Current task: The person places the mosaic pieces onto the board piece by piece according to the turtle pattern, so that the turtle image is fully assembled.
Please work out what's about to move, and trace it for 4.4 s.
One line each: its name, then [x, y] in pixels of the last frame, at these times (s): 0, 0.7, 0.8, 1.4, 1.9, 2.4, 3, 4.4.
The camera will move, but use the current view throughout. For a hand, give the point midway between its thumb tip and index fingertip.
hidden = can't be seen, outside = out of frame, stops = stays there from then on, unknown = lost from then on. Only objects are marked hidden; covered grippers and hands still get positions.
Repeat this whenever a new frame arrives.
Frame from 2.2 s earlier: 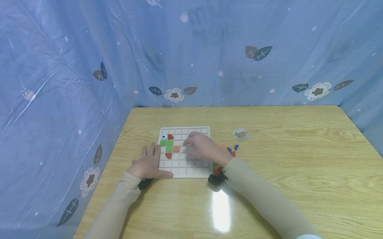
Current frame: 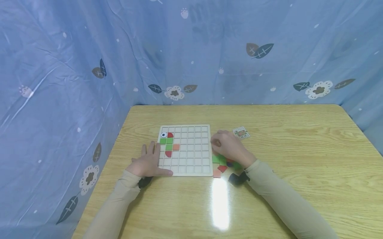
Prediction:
orange square tile: [216, 143] [215, 144] [215, 144] [214, 144] [203, 144] [184, 147] [176, 151] [175, 153]
right hand: [213, 145] [214, 146] [216, 147] [209, 147] [199, 148] [181, 152] [173, 156] [175, 155]

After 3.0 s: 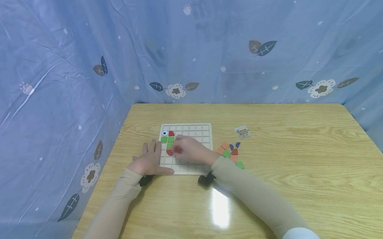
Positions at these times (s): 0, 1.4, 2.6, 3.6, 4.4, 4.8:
right hand: [175, 154] [177, 153] [211, 146] [226, 148] [223, 150] [222, 150]

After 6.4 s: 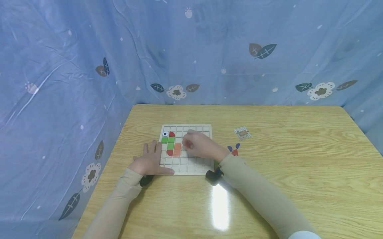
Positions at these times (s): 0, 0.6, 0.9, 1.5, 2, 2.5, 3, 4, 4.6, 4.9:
right hand: [188, 150] [185, 149] [186, 150] [187, 149] [197, 152] [211, 158] [216, 163] [217, 163] [218, 163] [215, 160]

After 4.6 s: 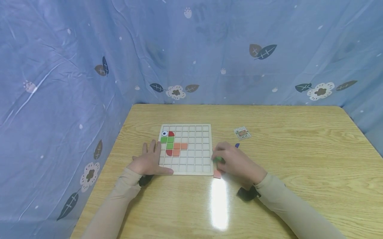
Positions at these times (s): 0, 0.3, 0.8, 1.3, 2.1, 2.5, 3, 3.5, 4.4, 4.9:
green square tile: [218, 159] [216, 157] [202, 151] [186, 151] [185, 152] stops
right hand: [217, 163] [214, 160] [200, 155] [185, 154] [183, 156] [183, 156] [184, 154] [202, 146] [223, 155] [225, 157]

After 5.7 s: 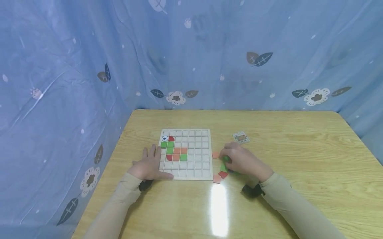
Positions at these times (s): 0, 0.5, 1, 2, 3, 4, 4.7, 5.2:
green square tile: [226, 159] [226, 158] [226, 157] [203, 151] [191, 149] stops
right hand: [226, 162] [225, 163] [223, 162] [201, 155] [188, 154] [201, 153] [213, 156] [216, 158]

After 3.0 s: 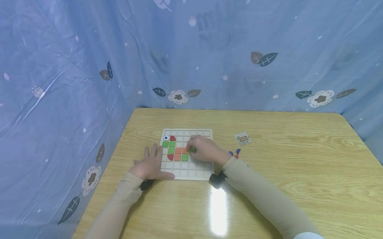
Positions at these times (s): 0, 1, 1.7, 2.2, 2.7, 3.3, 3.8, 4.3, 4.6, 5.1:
orange square tile: [218, 156] [218, 156] [218, 156] [218, 155] [218, 156] [217, 156] [219, 156] [213, 155] [205, 155] [194, 154]
right hand: [190, 154] [203, 153] [215, 156] [218, 158] [216, 157] [215, 157] [218, 160] [211, 160] [203, 159] [192, 158]

